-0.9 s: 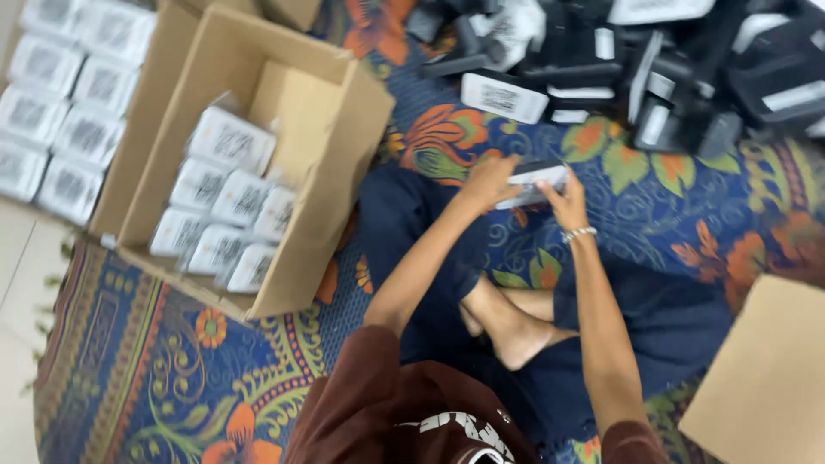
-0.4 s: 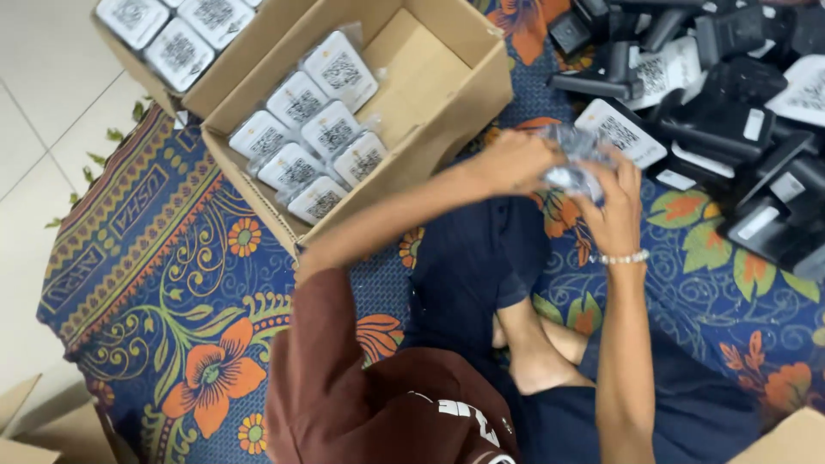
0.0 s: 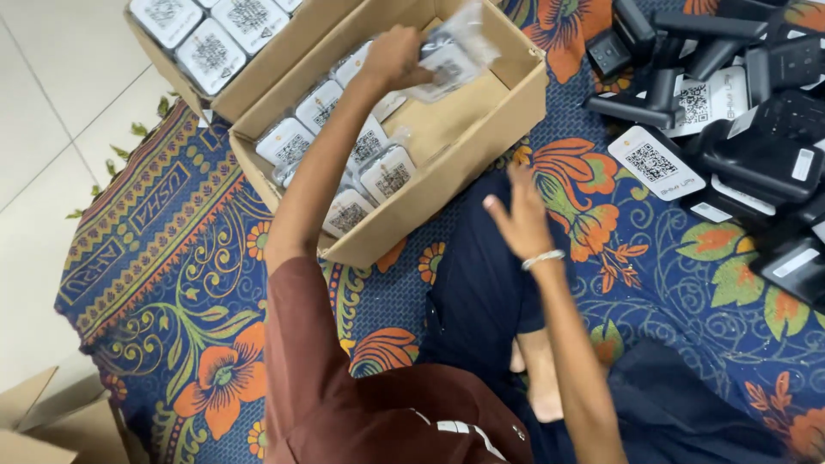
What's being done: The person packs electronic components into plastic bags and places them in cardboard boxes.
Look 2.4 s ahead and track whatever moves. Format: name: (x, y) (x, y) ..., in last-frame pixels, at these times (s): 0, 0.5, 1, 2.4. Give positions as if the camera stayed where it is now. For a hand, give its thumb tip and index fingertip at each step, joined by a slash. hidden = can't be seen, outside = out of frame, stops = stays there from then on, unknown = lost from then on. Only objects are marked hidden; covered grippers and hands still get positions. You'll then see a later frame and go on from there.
bagged QR code device: (451, 59) (389, 120) (384, 126) (415, 120)
left hand: (432, 85)/(416, 63) (382, 126)/(372, 106) (370, 136)/(357, 115) (611, 349)/(636, 315)
right hand: (488, 201)/(517, 163) (479, 206)/(504, 174) (476, 206)/(499, 175) outside

